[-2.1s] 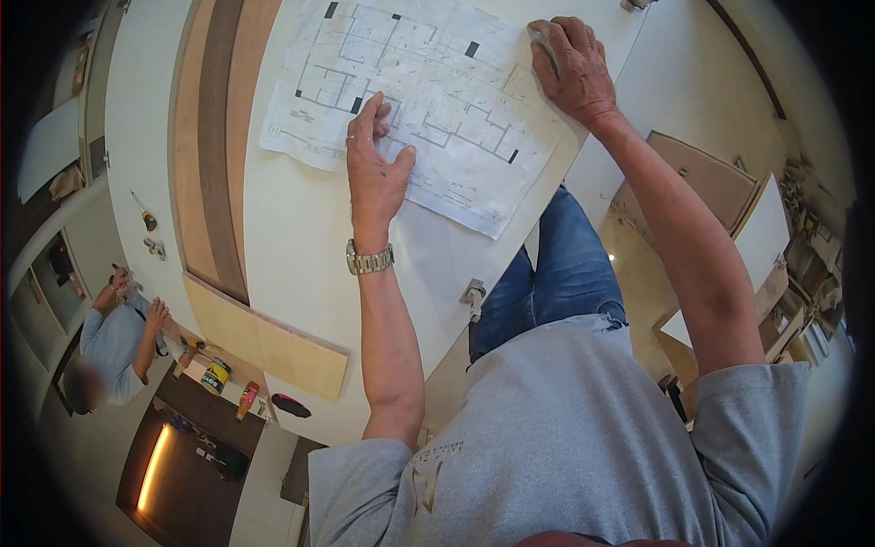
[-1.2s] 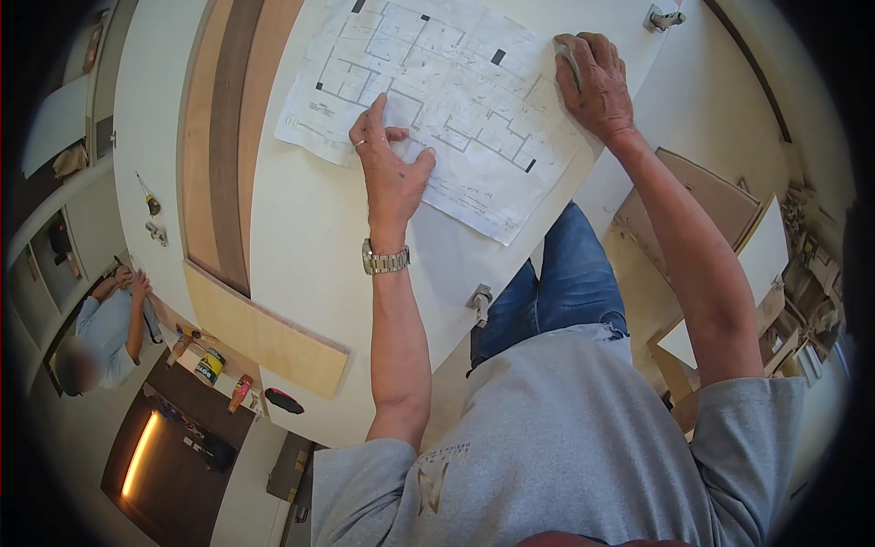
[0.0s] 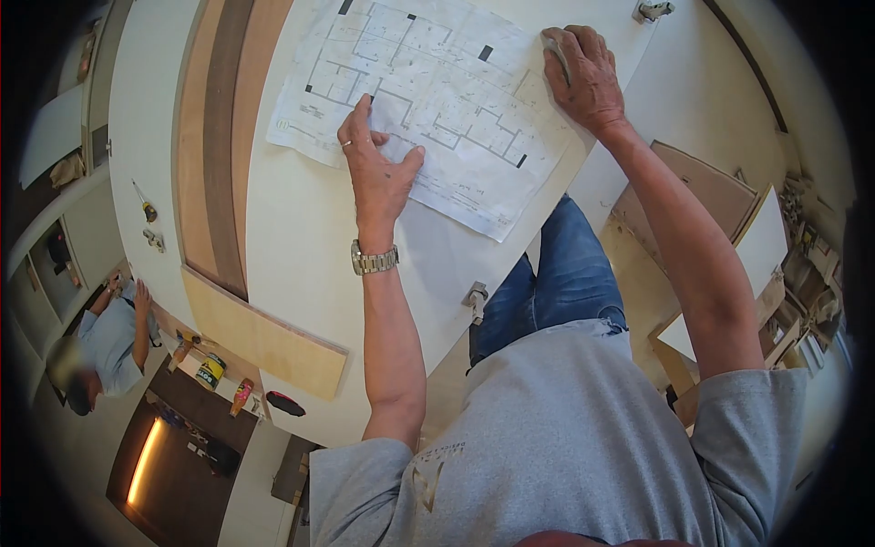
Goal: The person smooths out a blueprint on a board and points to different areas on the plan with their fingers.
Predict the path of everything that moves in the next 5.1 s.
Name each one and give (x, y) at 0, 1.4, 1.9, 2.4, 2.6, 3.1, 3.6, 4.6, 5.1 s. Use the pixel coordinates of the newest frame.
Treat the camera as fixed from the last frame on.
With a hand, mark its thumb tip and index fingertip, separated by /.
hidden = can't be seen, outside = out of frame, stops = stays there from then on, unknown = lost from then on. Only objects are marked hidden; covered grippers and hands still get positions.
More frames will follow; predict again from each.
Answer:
left hand: (423, 153)/(367, 97) (436, 149)/(384, 97) (435, 148)/(390, 99) (433, 153)/(408, 107) (431, 153)/(411, 106) (432, 153)/(410, 106) (432, 153)/(410, 106) (432, 152)/(400, 109) (435, 152)/(423, 110)

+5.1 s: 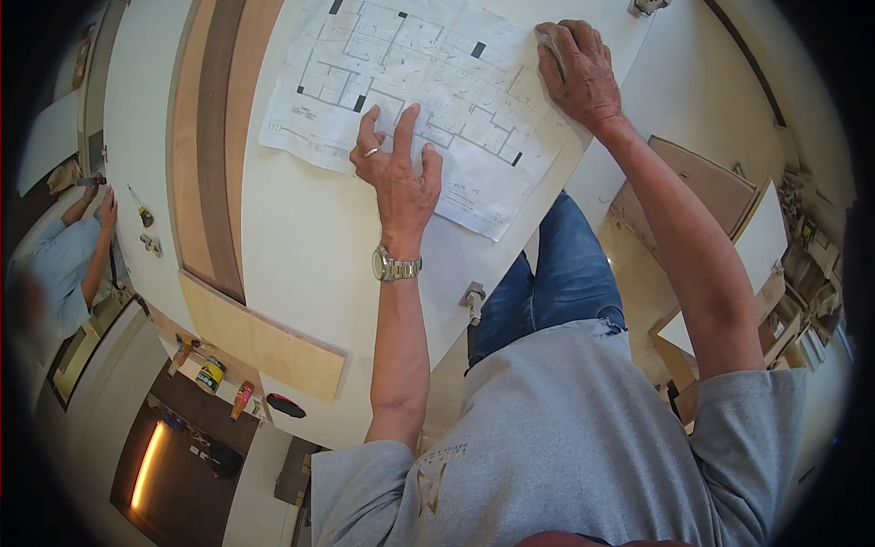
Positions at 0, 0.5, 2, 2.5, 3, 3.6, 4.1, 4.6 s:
left hand: (429, 152)/(416, 110) (428, 152)/(423, 112) (430, 150)/(418, 102) (430, 147)/(418, 94) (431, 146)/(422, 89) unknown

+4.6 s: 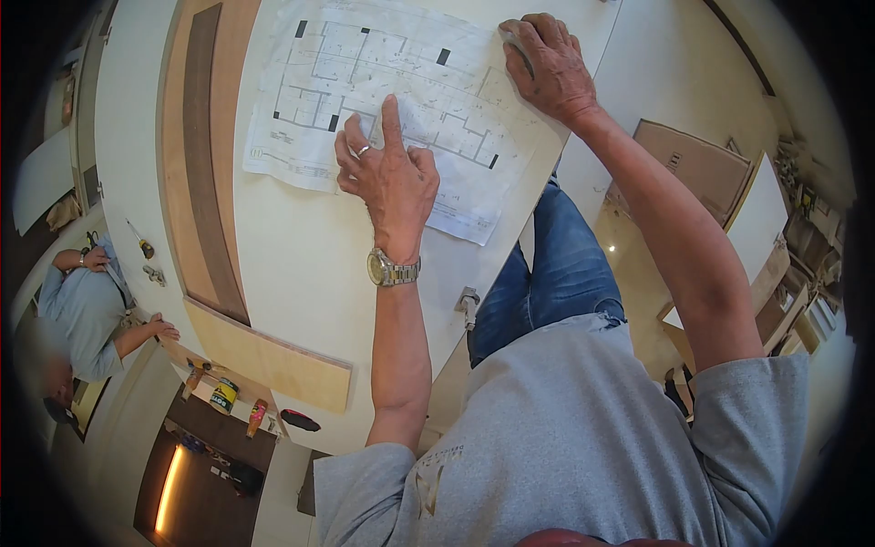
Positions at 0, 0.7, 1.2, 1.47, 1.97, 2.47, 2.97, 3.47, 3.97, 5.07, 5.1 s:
left hand: (408, 154)/(391, 99) (408, 153)/(390, 100) (410, 154)/(391, 100) (409, 153)/(391, 101) (408, 153)/(391, 101) (436, 135)/(392, 100) stops
right hand: (510, 50)/(505, 26) (510, 51)/(504, 25) (510, 51)/(505, 26) (511, 51)/(505, 25) (510, 51)/(505, 25) (510, 50)/(506, 26) (508, 52)/(505, 26) (511, 52)/(507, 30) (512, 50)/(508, 29) (504, 68)/(502, 32) (504, 68)/(502, 32)

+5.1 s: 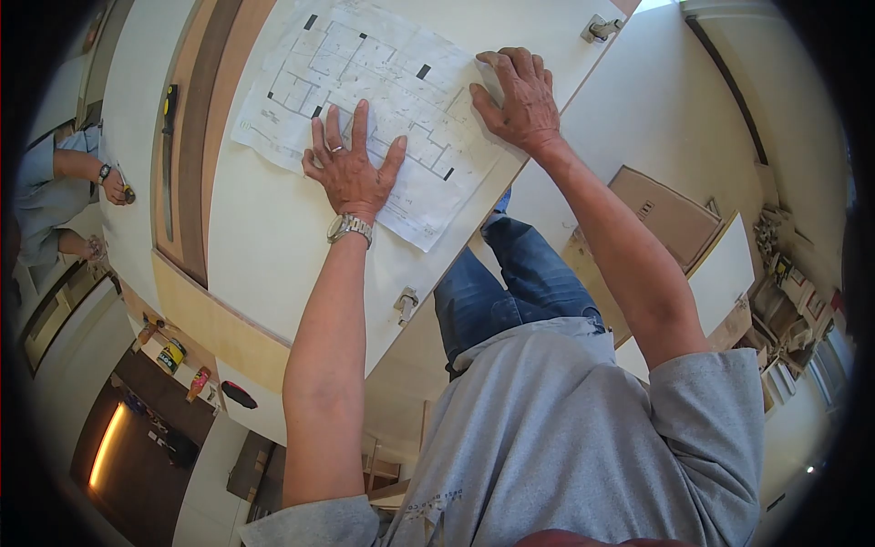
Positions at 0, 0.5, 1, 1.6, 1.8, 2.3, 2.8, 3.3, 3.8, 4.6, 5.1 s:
right hand: (477, 91)/(482, 57) (478, 91)/(482, 57) (477, 93)/(480, 58) (478, 93)/(481, 58) (478, 92)/(481, 58) (478, 75)/(483, 50) (385, 471)/(330, 456) (426, 497)/(366, 496) (452, 224)/(428, 213) (493, 50)/(498, 40) (475, 70)/(480, 50)

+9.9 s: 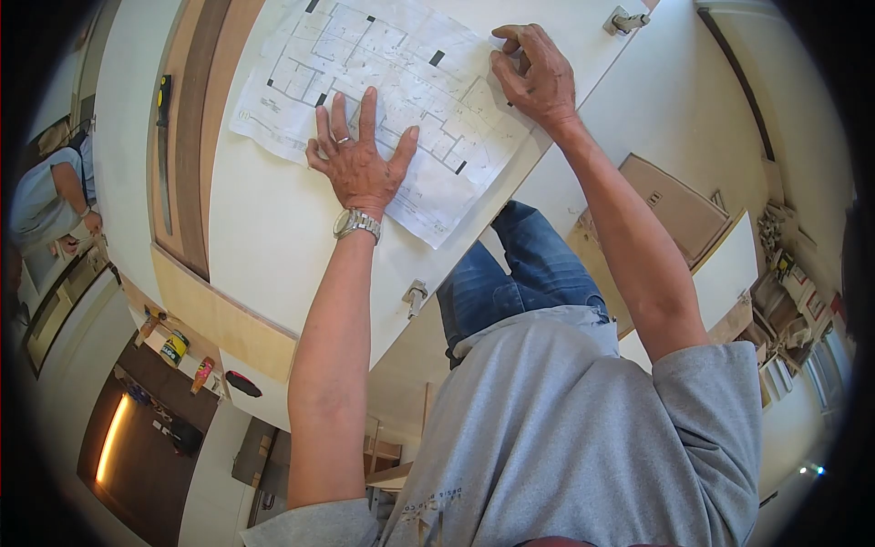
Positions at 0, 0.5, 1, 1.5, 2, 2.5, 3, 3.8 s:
right hand: (498, 58)/(497, 37) (499, 57)/(497, 37) (499, 59)/(497, 37) (499, 58)/(498, 37) (499, 58)/(498, 37) (499, 57)/(497, 37) (499, 58)/(498, 38) (438, 111)/(432, 74)

